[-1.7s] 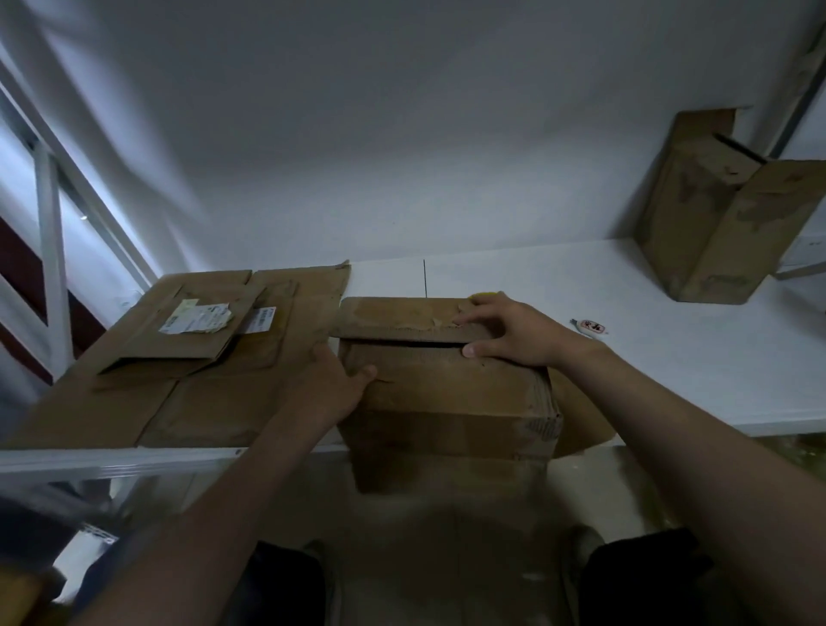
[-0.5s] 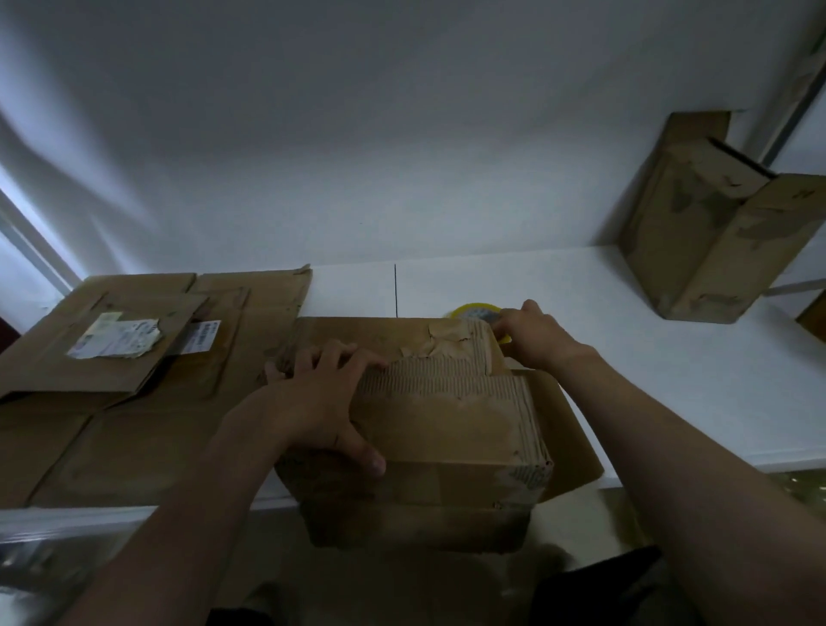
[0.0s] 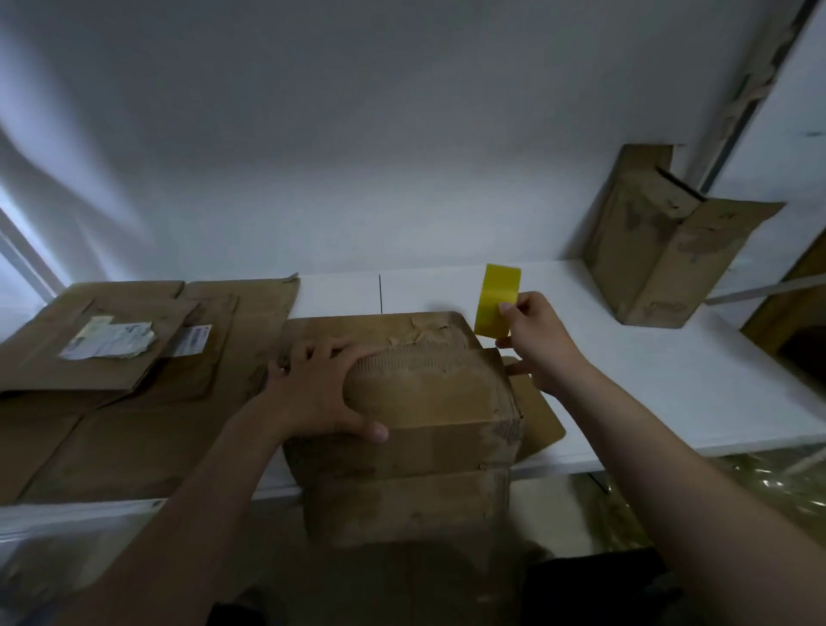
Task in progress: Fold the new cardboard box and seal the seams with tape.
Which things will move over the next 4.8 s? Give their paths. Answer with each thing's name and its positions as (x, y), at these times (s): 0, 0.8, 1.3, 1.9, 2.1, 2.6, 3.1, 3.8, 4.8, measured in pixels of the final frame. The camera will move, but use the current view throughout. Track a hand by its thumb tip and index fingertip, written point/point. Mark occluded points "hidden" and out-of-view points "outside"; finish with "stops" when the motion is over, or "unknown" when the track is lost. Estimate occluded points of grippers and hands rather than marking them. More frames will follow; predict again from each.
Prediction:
yellow tape roll: (497, 301) (425, 299) (372, 324) (348, 329) (349, 330) (350, 336) (345, 341) (343, 349) (378, 329)
left hand: (391, 436)/(379, 346) (374, 431)/(361, 354) (341, 323)/(340, 288) (346, 317)/(339, 292) (342, 323)/(330, 294) (344, 323)/(335, 310) (314, 323)/(312, 322) (282, 338)/(294, 343) (336, 328)/(340, 348)
right hand: (505, 298)/(502, 306) (437, 295)/(439, 299) (381, 311)/(384, 315) (364, 356)/(355, 328) (370, 371)/(364, 354) (372, 378)/(367, 361) (364, 379)/(362, 367) (365, 346)/(384, 333) (406, 335)/(397, 285)

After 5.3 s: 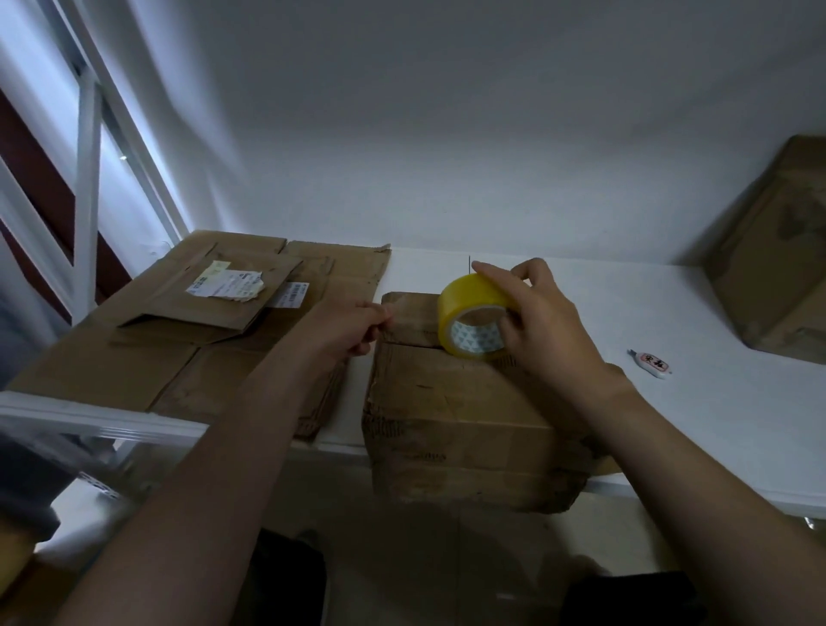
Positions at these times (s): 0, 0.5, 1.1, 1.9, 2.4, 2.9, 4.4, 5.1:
brown cardboard box with torn patch: (475, 398) (475, 398) (475, 398) (475, 398) (475, 398) (475, 398) (447, 392) (450, 395)
yellow tape roll: (476, 318) (467, 320) (461, 318) (454, 323) (454, 324) (457, 319) (477, 326) (509, 328)
left hand: (386, 308)/(390, 328) (345, 312)/(347, 329) (318, 326)/(319, 344) (351, 373)/(356, 383) (355, 385)/(367, 393) (422, 361)/(392, 304) (385, 369)/(366, 311) (415, 382)/(384, 324)
right hand: (501, 312)/(483, 257) (498, 324)/(453, 266) (492, 321)/(452, 259) (482, 327)/(444, 269) (472, 335)/(445, 273) (483, 338)/(446, 258) (506, 346)/(508, 295) (526, 332)/(504, 292)

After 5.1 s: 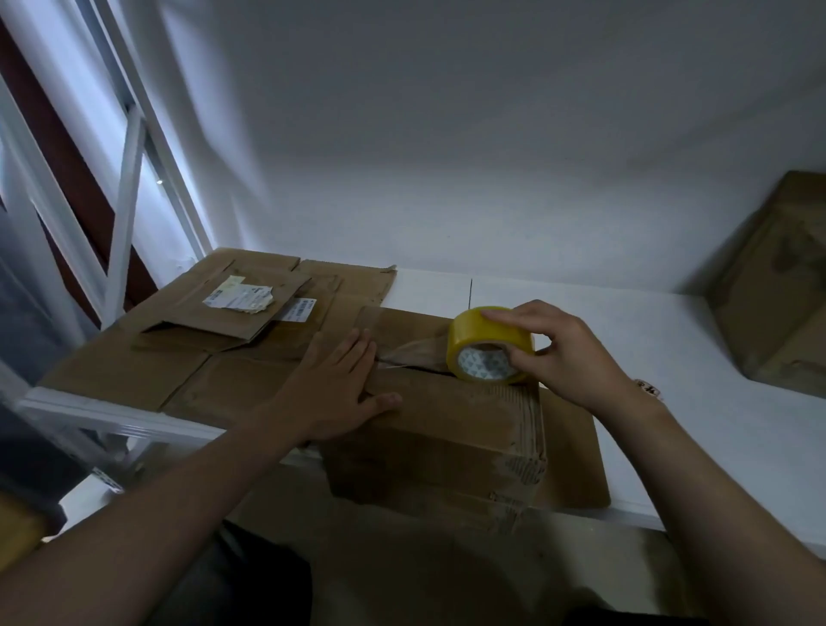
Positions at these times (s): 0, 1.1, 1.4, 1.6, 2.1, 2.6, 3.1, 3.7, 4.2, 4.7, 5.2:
brown cardboard box with torn patch: (439, 410) (445, 410) (449, 411) (453, 410) (448, 410) (445, 411) (444, 410) (452, 407) (507, 355) (497, 361) (488, 361)
yellow tape roll: (488, 346) (536, 360) (532, 365) (530, 360) (528, 357) (575, 362) (591, 392) (594, 411) (619, 400) (536, 422) (491, 428)
left hand: (398, 393)/(376, 339) (420, 394)/(402, 344) (443, 394)/(423, 349) (473, 404)/(452, 355) (506, 416)/(479, 360) (499, 415)/(471, 359) (481, 401)/(448, 351) (575, 468)/(545, 380) (574, 411)/(588, 351) (479, 389)/(517, 359) (441, 374)/(452, 337)
right hand: (505, 350)/(483, 311) (542, 346)/(510, 321) (535, 343)/(497, 320) (537, 340)/(491, 318) (543, 360)/(524, 297) (598, 359)/(554, 335) (616, 392)/(567, 371) (604, 410)/(568, 383) (626, 400)/(607, 356) (522, 426)/(530, 368) (534, 346)/(521, 335)

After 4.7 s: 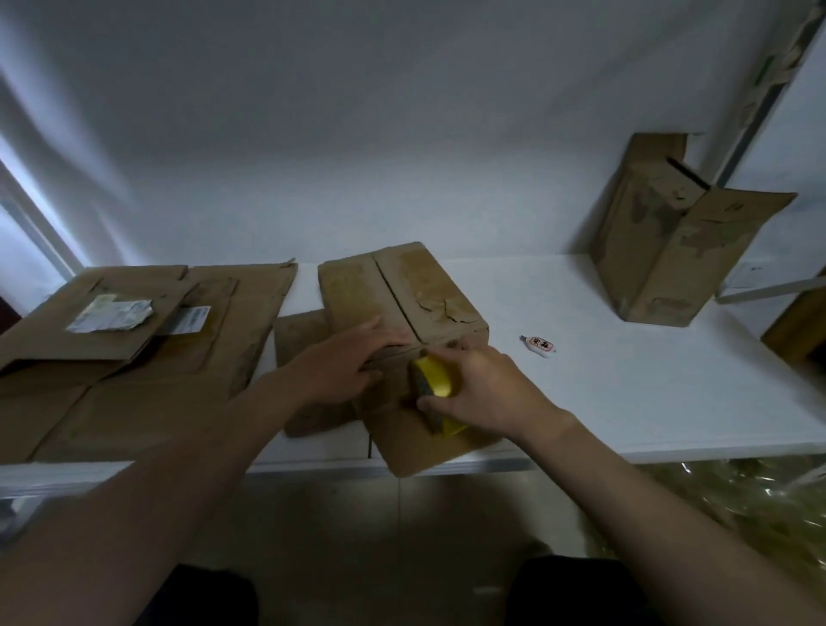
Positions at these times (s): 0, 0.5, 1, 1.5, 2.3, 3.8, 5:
brown cardboard box with torn patch: (398, 342) (386, 343) (374, 393) (368, 406) (371, 405) (380, 380) (380, 380)
yellow tape roll: (439, 394) (397, 408) (397, 408) (377, 507) (375, 534) (389, 508) (391, 511)
small white box cutter: (539, 345) (539, 345) (539, 345) (539, 345) (539, 345) hidden (437, 394)
left hand: (381, 372)/(413, 337) (341, 364)/(348, 325) (326, 417)/(339, 379) (347, 462)/(326, 451) (377, 488)/(378, 488) (390, 468)/(386, 454) (388, 469)/(386, 460)
right hand: (417, 401)/(422, 343) (423, 322)/(413, 312) (398, 393)/(392, 380) (354, 434)/(363, 396) (357, 435)/(369, 388) (494, 349)/(501, 339) (441, 403)/(437, 388)

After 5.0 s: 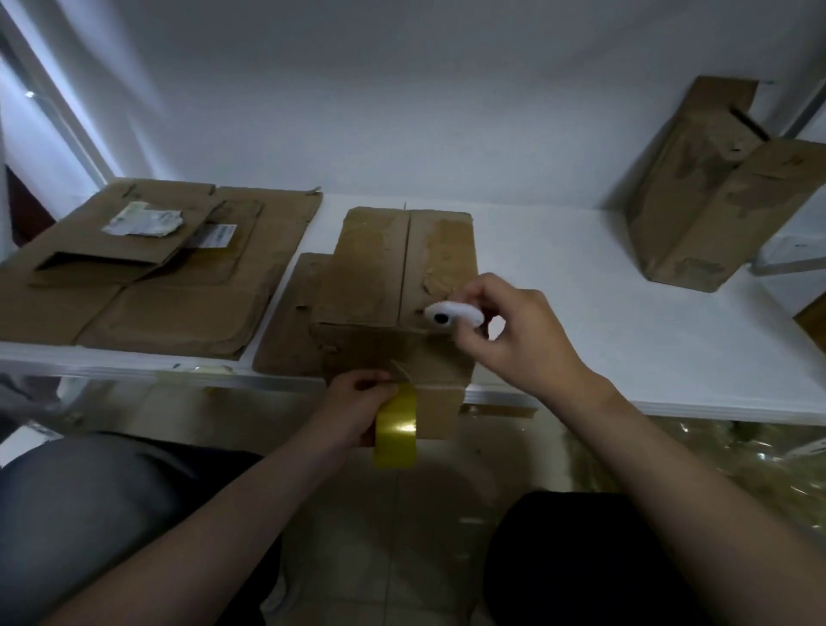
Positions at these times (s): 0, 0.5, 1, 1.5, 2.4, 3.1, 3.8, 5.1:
yellow tape roll: (396, 426) (403, 436) (408, 437) (394, 443) (366, 433) (372, 436) (397, 368) (447, 359)
small white box cutter: (453, 315) (394, 366) (402, 365) (440, 339) hidden (521, 353) (521, 353) hidden
left hand: (398, 385)/(397, 377) (399, 386)/(396, 378) (400, 386)/(400, 381) (397, 398)/(400, 393) (386, 386)/(389, 383) (375, 388)/(380, 383) (365, 355)/(374, 357) (319, 303)/(323, 309)
right hand: (456, 321)/(455, 306) (395, 363)/(394, 362) (400, 358)/(416, 367) (440, 344)/(440, 336) (473, 291)/(466, 272) (395, 371)/(393, 287) (377, 405)/(389, 350) (420, 379)/(423, 339)

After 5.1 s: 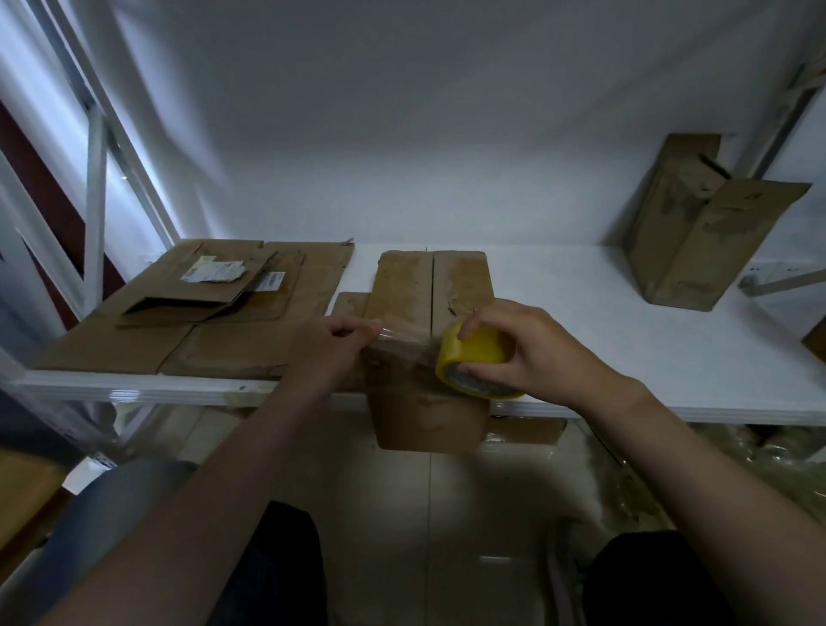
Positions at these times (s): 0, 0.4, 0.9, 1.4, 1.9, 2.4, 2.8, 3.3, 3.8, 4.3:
yellow tape roll: (478, 360) (489, 350) (501, 349) (540, 351) (541, 346) (522, 346) stops
left hand: (376, 317)/(378, 323) (358, 307)/(360, 321) (326, 310)/(327, 315) (333, 321)/(333, 324) (342, 327)/(339, 334) (343, 336)/(344, 342) (347, 332)/(353, 336) (454, 350)/(458, 329) (473, 361)/(463, 324) (396, 327)/(362, 301)
right hand: (459, 370)/(460, 339) (478, 360)/(473, 322) (488, 369)/(488, 336) (524, 367)/(511, 339) (530, 363)/(519, 337) (508, 366)/(495, 342) stops

